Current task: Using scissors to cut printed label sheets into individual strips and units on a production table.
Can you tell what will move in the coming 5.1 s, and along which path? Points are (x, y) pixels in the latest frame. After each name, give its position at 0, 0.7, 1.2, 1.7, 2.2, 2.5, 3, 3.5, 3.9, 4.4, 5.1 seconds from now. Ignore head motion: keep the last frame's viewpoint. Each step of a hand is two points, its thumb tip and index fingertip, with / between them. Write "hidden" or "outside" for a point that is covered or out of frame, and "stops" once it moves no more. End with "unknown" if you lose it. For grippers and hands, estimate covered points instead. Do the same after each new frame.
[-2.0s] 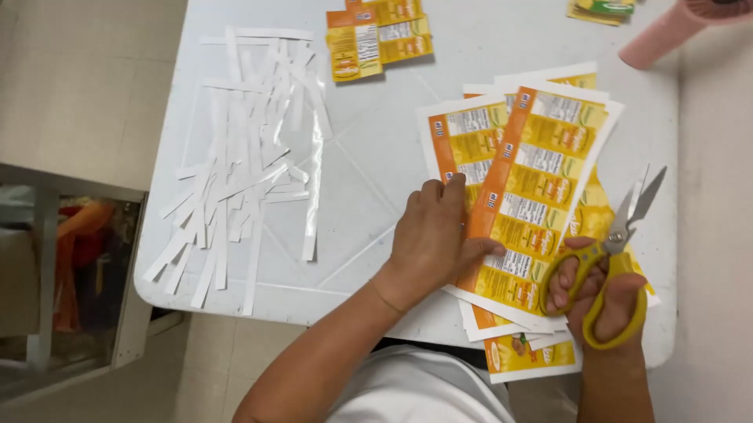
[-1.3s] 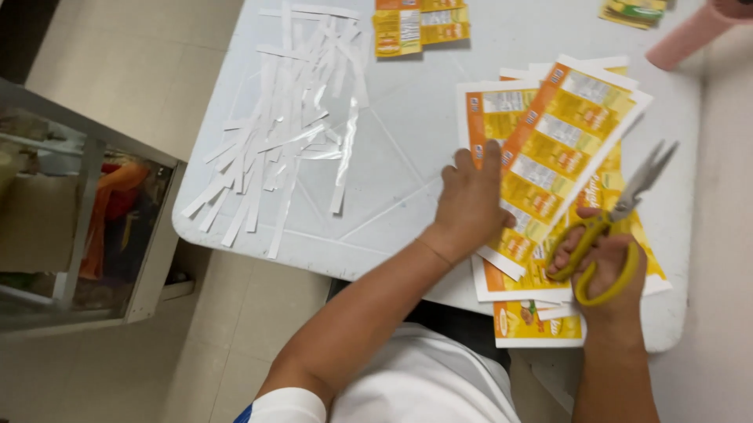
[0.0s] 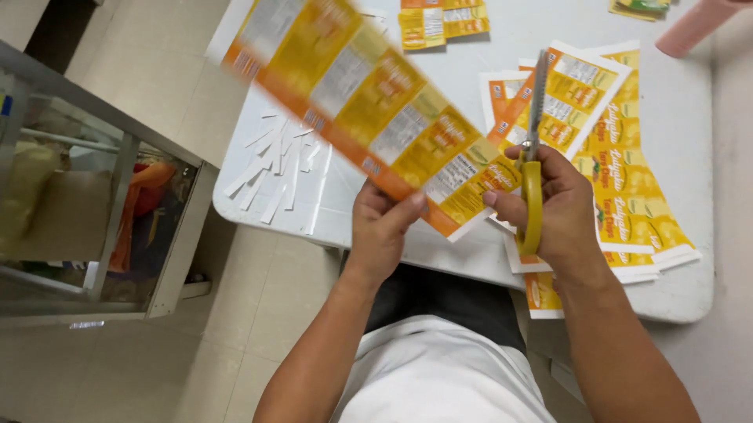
yellow-handled scissors: (531, 159) (398, 172) (390, 139) (391, 137) (391, 137) (392, 138) (392, 138) (394, 139) stops
yellow-orange printed label sheet: (371, 106) (193, 102) (214, 116) (218, 118) (220, 119) (220, 119) (219, 121) (218, 119) (218, 117) (219, 117) (232, 134)
left hand: (427, 194)/(413, 174) (276, 104)/(288, 107) (297, 118)/(301, 117) (300, 121)/(306, 119) (300, 123)/(307, 121) (301, 123)/(306, 120) (302, 126)/(307, 123) (301, 122)/(308, 120) (299, 118)/(306, 116) (300, 118)/(307, 115) (312, 132)/(319, 129)
right hand: (484, 197)/(508, 154) (414, 197)/(380, 186) (401, 161)/(376, 160) (403, 158)/(375, 157) (404, 158)/(375, 157) (404, 160)/(374, 159) (404, 161)/(374, 159) (400, 166)/(379, 160) (399, 173)/(381, 163) (396, 175)/(383, 163) (400, 167)/(383, 161)

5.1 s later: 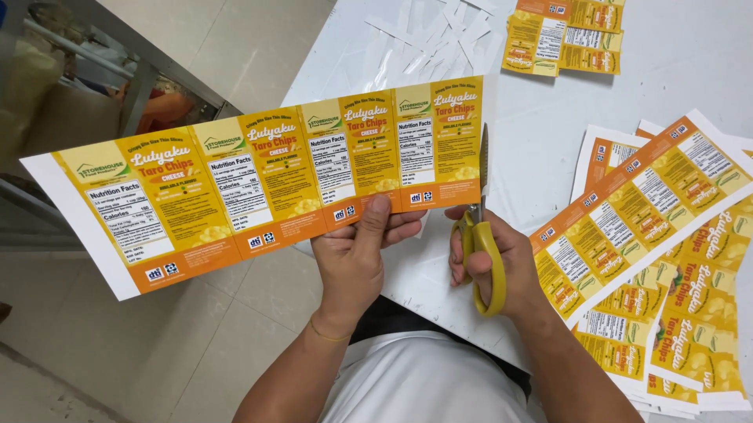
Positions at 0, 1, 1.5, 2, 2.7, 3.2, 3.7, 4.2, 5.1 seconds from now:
yellow-handled scissors: (479, 214) (488, 218) (490, 219) (490, 214) (550, 180) (522, 217) (520, 200) stops
yellow-orange printed label sheet: (282, 176) (302, 188) (300, 189) (306, 199) (339, 174) (420, 86) (426, 98) (424, 100) (422, 105)
left hand: (383, 199)/(390, 188) (392, 216)/(397, 200) (391, 217)/(398, 199) (392, 225)/(399, 211) (382, 195)/(391, 192) (474, 120)/(480, 121) (474, 139)/(489, 144) stops
right hand: (477, 266)/(446, 219) (482, 258)/(452, 228) (475, 256)/(458, 235) (480, 250)/(459, 241) (493, 218)/(513, 186) (534, 280)/(485, 210) (537, 257)/(481, 200) stops

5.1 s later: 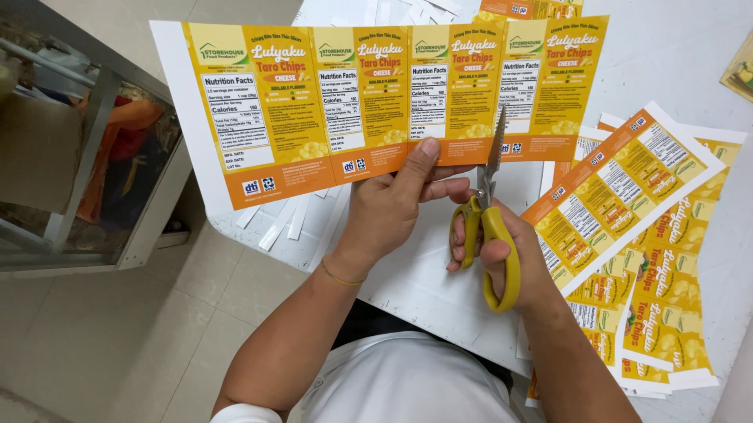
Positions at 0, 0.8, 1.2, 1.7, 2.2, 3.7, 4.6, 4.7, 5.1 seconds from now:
yellow-handled scissors: (485, 197) (485, 201) (485, 200) (493, 195) (489, 192) (504, 167) (452, 211) (456, 210) (466, 204)
yellow-orange printed label sheet: (384, 103) (388, 106) (391, 108) (403, 129) (398, 129) (365, 147) (382, 64) (399, 83) (424, 104)
single yellow-orange label: hidden hidden hidden hidden hidden (580, 40) (592, 7) stops
left hand: (434, 136)/(459, 143) (436, 144)/(457, 148) (439, 140)/(459, 145) (447, 159)/(466, 165) (443, 156)/(462, 164) (444, 172)/(458, 188) (407, 120)/(413, 123) (424, 136)/(429, 139) (437, 156)/(444, 162)
right hand: (501, 250)/(449, 200) (482, 251)/(451, 207) (477, 255)/(453, 210) (494, 239)/(457, 211) (479, 234)/(455, 207) (487, 200)/(475, 210) (468, 270)/(422, 208) (468, 264)/(425, 207) (476, 254)/(432, 208)

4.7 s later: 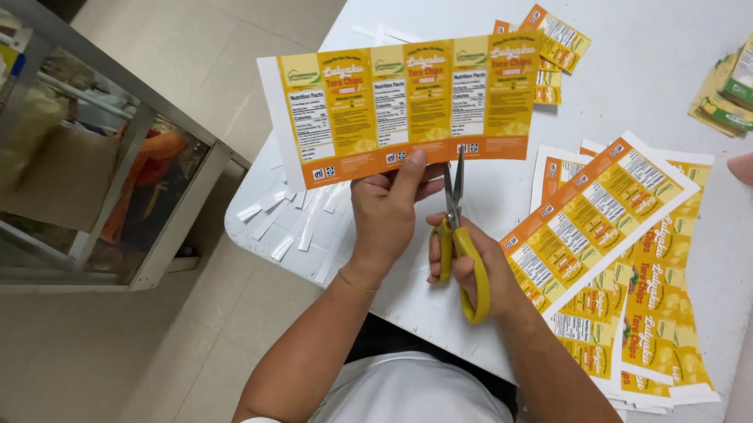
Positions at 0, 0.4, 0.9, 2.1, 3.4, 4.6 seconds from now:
yellow-handled scissors: (454, 220) (463, 214) (463, 213) (462, 215) (479, 220) (481, 210)
yellow-orange printed label sheet: (402, 109) (424, 128) (424, 128) (419, 131) (441, 167) (406, 175)
left hand: (424, 152)/(429, 157) (436, 170)/(442, 177) (438, 176)/(442, 178) (439, 174)/(445, 179) (453, 205)/(457, 222) (452, 213)/(450, 213)
right hand: (465, 264)/(427, 220) (472, 255)/(433, 221) (471, 256)/(433, 224) (454, 259)/(438, 235) (486, 253)/(449, 249) (471, 234)/(457, 244)

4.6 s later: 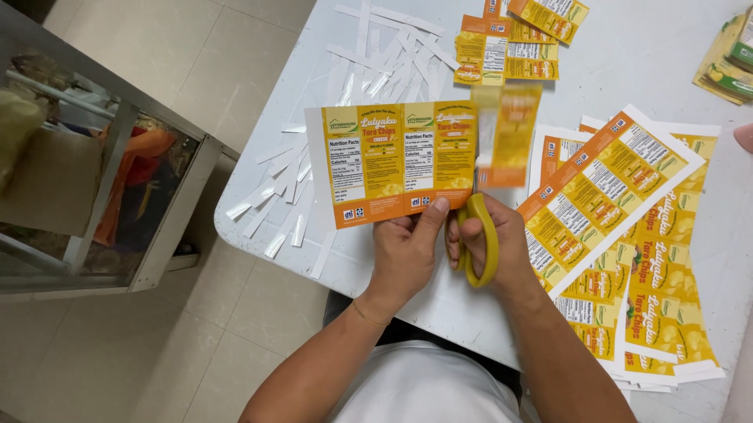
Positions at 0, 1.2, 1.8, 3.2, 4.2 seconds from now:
yellow-handled scissors: (475, 195) (442, 215) stops
yellow-orange printed label sheet: (395, 162) (418, 99) (436, 118) stops
single yellow-orange label: (508, 135) (487, 40) stops
left hand: (445, 200)/(443, 200) (403, 150)/(416, 161) (421, 167)/(433, 183) (422, 167)/(430, 177) (419, 169)/(427, 178)
right hand: (465, 221)/(452, 231) (456, 262)/(414, 219) (459, 254)/(422, 240) (444, 254)/(427, 248) (442, 256)/(431, 247)

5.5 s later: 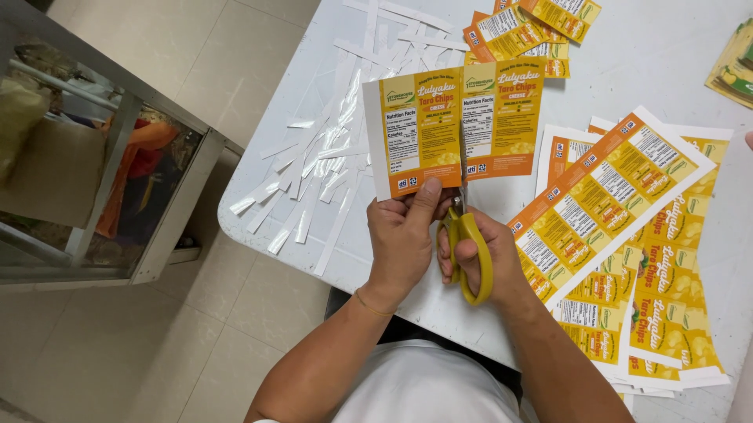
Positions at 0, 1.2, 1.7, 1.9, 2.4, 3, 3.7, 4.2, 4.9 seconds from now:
yellow-handled scissors: (460, 206) (446, 212) (441, 211) (441, 210) (455, 214) (456, 213) (456, 213) (466, 211) (469, 211)
yellow-orange printed label sheet: (454, 127) (431, 137) (421, 142) (424, 141) (450, 147) (451, 147) (447, 147) (428, 163) (423, 170)
left hand: (440, 171)/(448, 179) (424, 180)/(425, 184) (415, 182)/(417, 186) (418, 184)/(422, 188) (438, 188)/(440, 197) (440, 188)/(438, 191) (437, 186)/(441, 194) (446, 208)/(451, 234) (447, 208)/(452, 240)
right hand: (461, 246)/(439, 245) (440, 250)/(429, 227) (433, 247)/(424, 229) (436, 247)/(424, 232) (454, 244)/(435, 251) (455, 245)/(438, 250) (458, 246)/(435, 253) (469, 239)/(443, 248) (457, 242)/(446, 250)

